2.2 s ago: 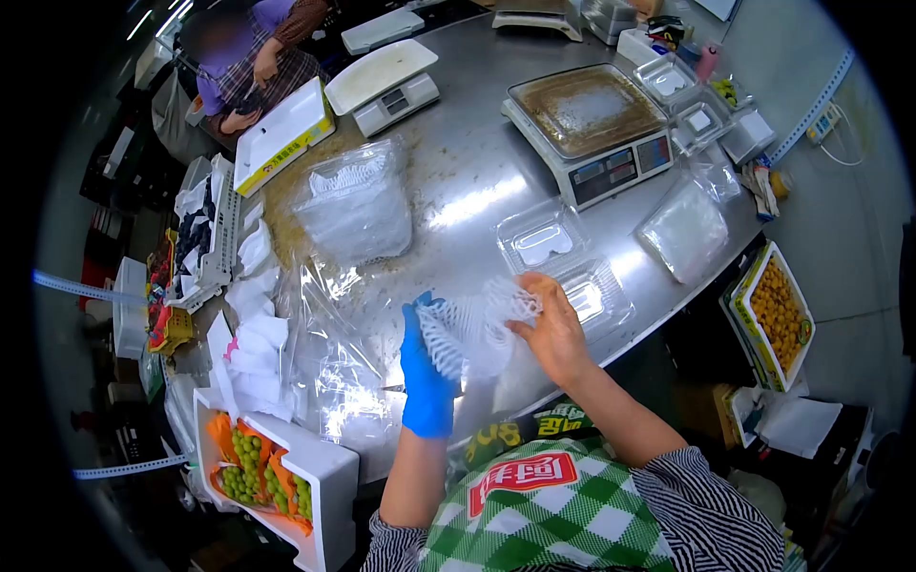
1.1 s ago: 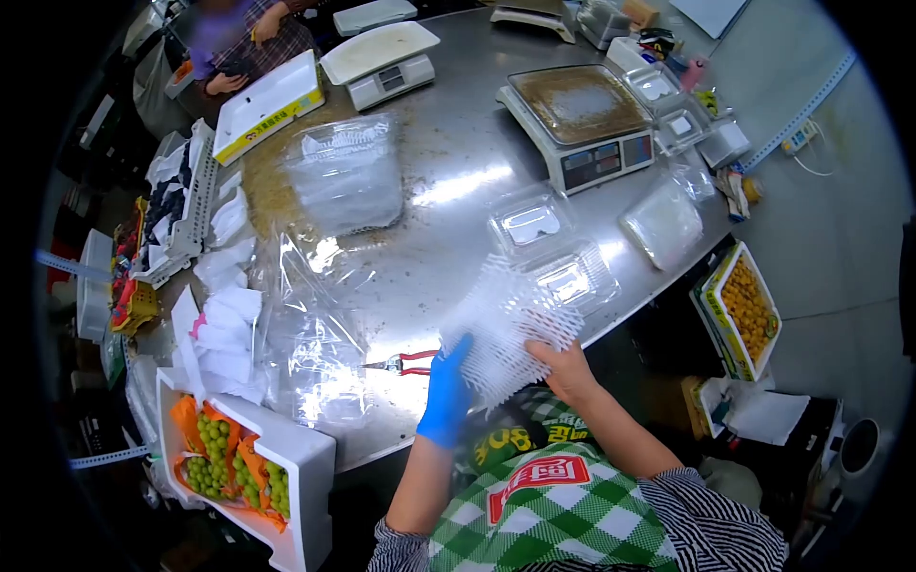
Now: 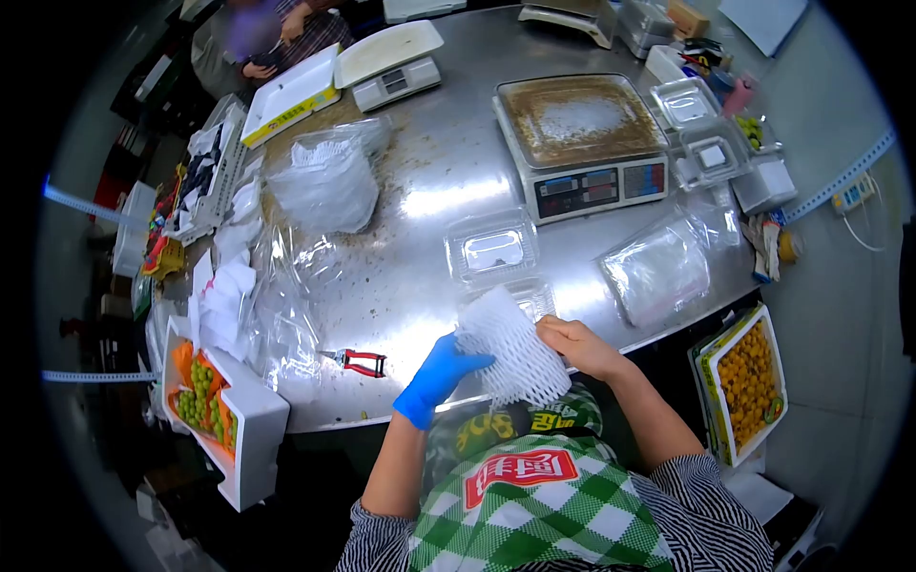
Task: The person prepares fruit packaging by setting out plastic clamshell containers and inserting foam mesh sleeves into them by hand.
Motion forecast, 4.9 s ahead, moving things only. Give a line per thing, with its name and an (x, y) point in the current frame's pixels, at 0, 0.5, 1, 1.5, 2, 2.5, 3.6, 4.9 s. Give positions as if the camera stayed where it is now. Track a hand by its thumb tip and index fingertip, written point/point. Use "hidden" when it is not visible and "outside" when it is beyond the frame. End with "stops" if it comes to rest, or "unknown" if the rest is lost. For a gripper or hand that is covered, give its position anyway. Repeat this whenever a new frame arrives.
white foam mesh sleeve: (511, 347) (501, 339) (497, 337) (473, 355) (501, 335) (509, 325) (491, 304) (404, 306)
clear plastic clamshell container: (499, 279) (499, 279) (499, 279) (499, 279) (499, 279) (497, 277) (474, 272) (394, 290)
left hand: (490, 358)/(494, 338) (479, 342)/(482, 327) (481, 341)/(482, 328) (444, 357)/(452, 326) (472, 335)/(474, 327) (482, 373)/(484, 379) (487, 334)/(474, 317) (368, 362)/(369, 352)
right hand: (535, 341)/(531, 346) (512, 344)/(512, 333) (500, 337)/(504, 330) (481, 359)/(484, 359) (511, 311)/(509, 308) (510, 299)/(503, 294) (527, 278)/(527, 270) (509, 316)/(508, 314)

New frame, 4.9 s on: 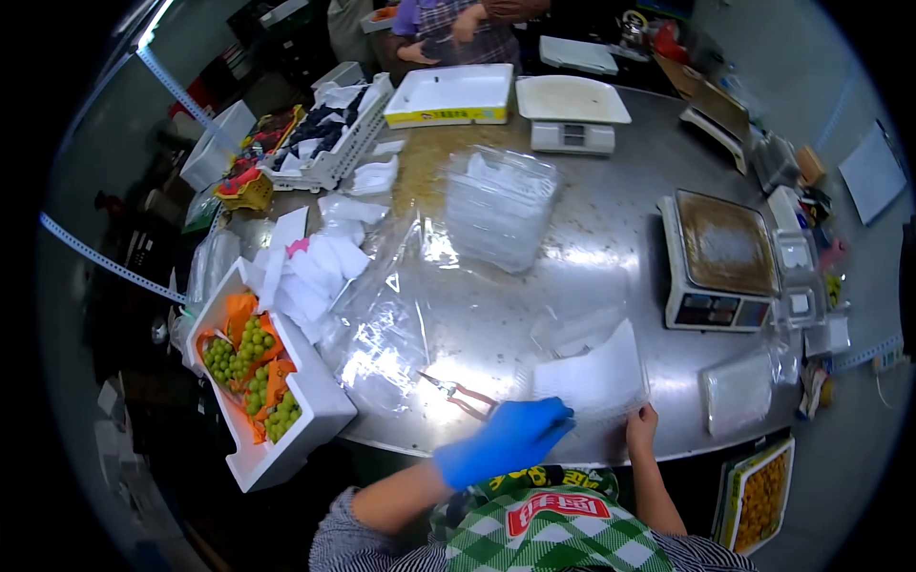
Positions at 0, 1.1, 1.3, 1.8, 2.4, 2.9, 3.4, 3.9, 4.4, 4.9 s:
white foam mesh sleeve: (590, 378) (377, 175) (380, 159) (355, 120) (386, 149) (400, 89) (416, 33) stops
clear plastic clamshell container: (585, 360) (373, 185) (376, 167) (370, 140) (380, 165) (408, 101) (438, 44) stops
clear plastic clamshell container: hidden (631, 359) (635, 360) (635, 361) (631, 361) (611, 344) (600, 341) stops
crumpled clear plastic bag: (784, 357) (784, 357) (784, 357) (784, 357) (784, 357) (784, 357) (784, 357) (784, 357) (776, 358) (843, 345)
left hand: (564, 427)/(564, 417) (367, 196)/(366, 190) (375, 183)/(373, 179) (384, 113)/(379, 121) (389, 123)/(389, 124) (487, 313)/(497, 302) (528, 420)/(527, 414) (577, 436)/(567, 428) (593, 428)/(581, 423) (548, 398)/(525, 381)
right hand: (631, 402)/(629, 400) (634, 401)/(634, 403) (634, 400)/(634, 403) (633, 395)/(633, 401) (633, 393)/(634, 400) (630, 397)/(635, 397) (760, 389)/(770, 386) (780, 361)/(793, 364) (780, 361)/(793, 362) (840, 370)/(847, 371)

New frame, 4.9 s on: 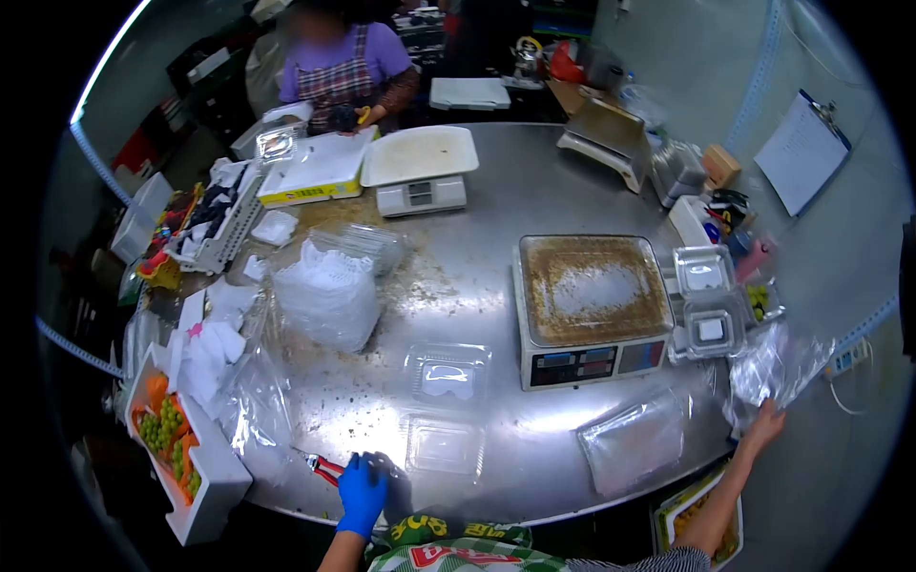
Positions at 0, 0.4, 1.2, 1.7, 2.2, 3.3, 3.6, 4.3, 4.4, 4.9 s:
clear plastic clamshell container: (447, 410) (447, 410) (447, 410) (445, 408) (438, 410) (425, 421) (434, 423) stops
white foam mesh sleeve: hidden hidden hidden hidden hidden (173, 365) (227, 427) (311, 472) (300, 477) (247, 479)
crumpled clear plastic bag: (770, 372) (637, 176) (517, 158) stops
left hand: (388, 473)/(367, 457) (386, 469)/(356, 443) (385, 462)/(355, 437) (383, 463)/(358, 442) (287, 472)/(272, 459) (188, 361)/(191, 364) (221, 462)/(224, 446) (294, 501)/(298, 489) (286, 503)/(290, 492) (242, 502)/(245, 498)
right hand: (770, 399)/(781, 396) (636, 207)/(641, 198) (524, 186)/(523, 187) (441, 458)/(442, 427) (412, 490)/(416, 485) (364, 495)/(365, 489) (244, 453)/(244, 435) (322, 481)/(319, 468) (337, 480)/(330, 465) (358, 487)/(370, 522)

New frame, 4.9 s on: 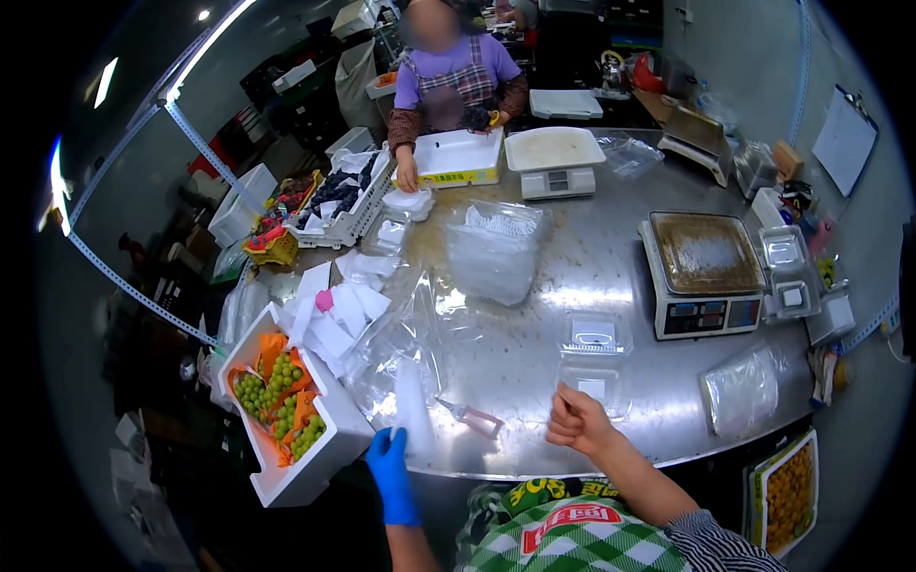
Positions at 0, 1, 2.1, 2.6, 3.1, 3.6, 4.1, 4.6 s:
white foam mesh sleeve: (412, 408) (491, 425) (568, 437) (563, 434) (553, 469) (527, 484) (500, 498) (471, 511)
left hand: (401, 433)/(403, 430) (488, 459)/(494, 436) (551, 443)/(557, 429) (540, 436)/(543, 422) (530, 476)/(552, 471) (492, 483)/(499, 474) (449, 497)/(456, 488) (482, 466)/(485, 481)
right hand: (564, 384)/(572, 418) (464, 481)/(508, 404) (591, 412)/(577, 398) (581, 450)/(574, 434) (585, 432)/(587, 417) (469, 503)/(466, 457) (436, 506)/(450, 480) (511, 482)/(501, 491)

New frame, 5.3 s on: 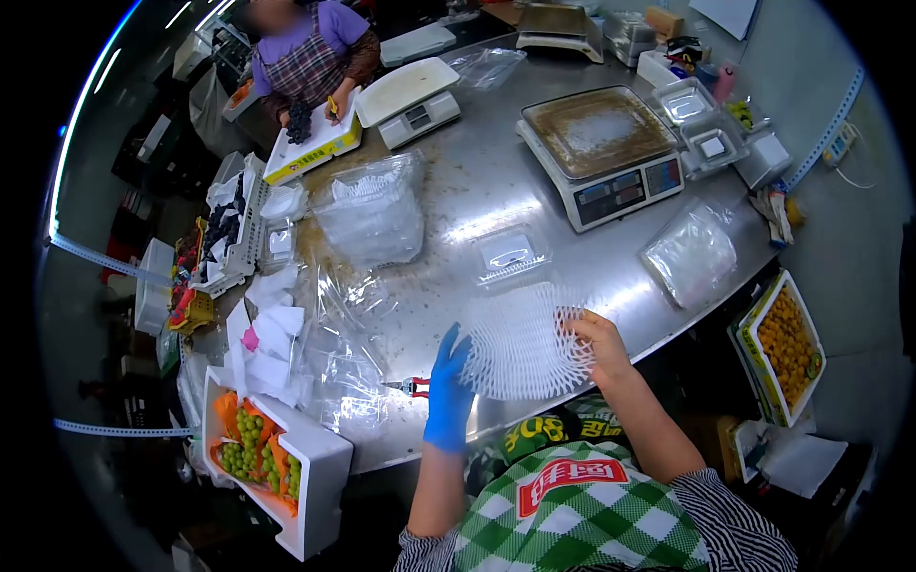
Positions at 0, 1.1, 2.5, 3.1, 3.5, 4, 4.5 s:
white foam mesh sleeve: (525, 343) (591, 246) (523, 314) (532, 313) (532, 310) (538, 315) (531, 306)
left hand: (463, 350)/(462, 325) (475, 327)/(474, 327) (490, 323)/(479, 315) (515, 312)/(515, 302) (518, 312)/(519, 301) (506, 308)/(492, 284) (570, 331)/(553, 326)
right hand: (567, 325)/(559, 315) (599, 257)/(601, 245) (538, 326)/(527, 302) (538, 305)/(529, 288) (540, 300)/(538, 294) (540, 293)/(532, 285) (543, 285)/(538, 281)

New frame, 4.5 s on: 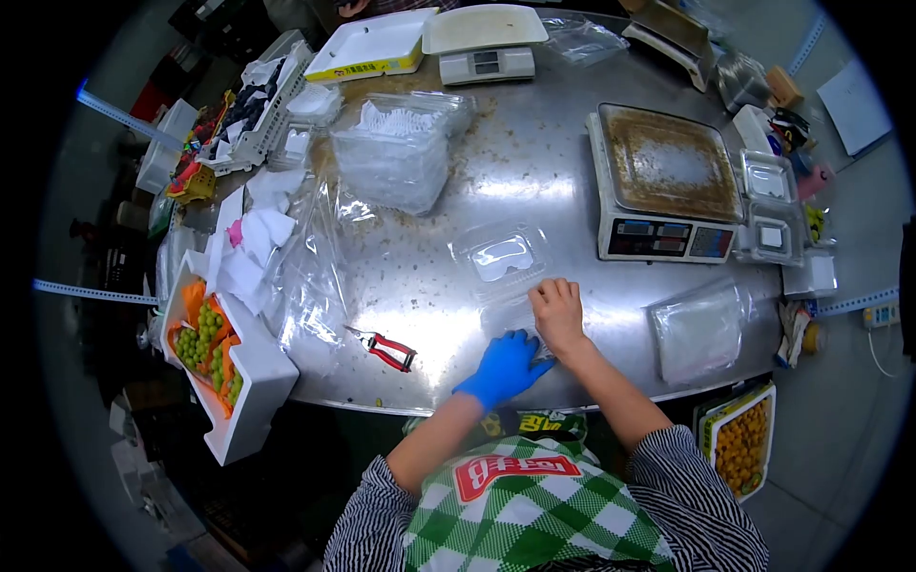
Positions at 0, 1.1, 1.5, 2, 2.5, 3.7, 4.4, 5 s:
clear plastic clamshell container: (512, 289) (514, 288) (511, 299) (501, 308) (491, 305) (487, 313) (476, 314) (254, 275)
white foam mesh sleeve: (518, 320) (518, 320) (522, 331) (515, 339) (500, 336) (499, 350) (481, 361) (237, 258)
left hand: (545, 363)/(531, 348) (519, 374)/(518, 368) (518, 374)/(518, 358) (533, 364)/(535, 355) (543, 356)/(539, 346) (491, 370)/(491, 351) (471, 396)/(470, 366) (222, 340)/(223, 326)
right hand: (540, 305)/(536, 298) (542, 314)/(539, 300) (558, 319)/(565, 305) (548, 320)/(549, 312) (546, 321)/(548, 310) (507, 368)/(511, 358) (514, 392)/(515, 388) (330, 237)/(316, 213)

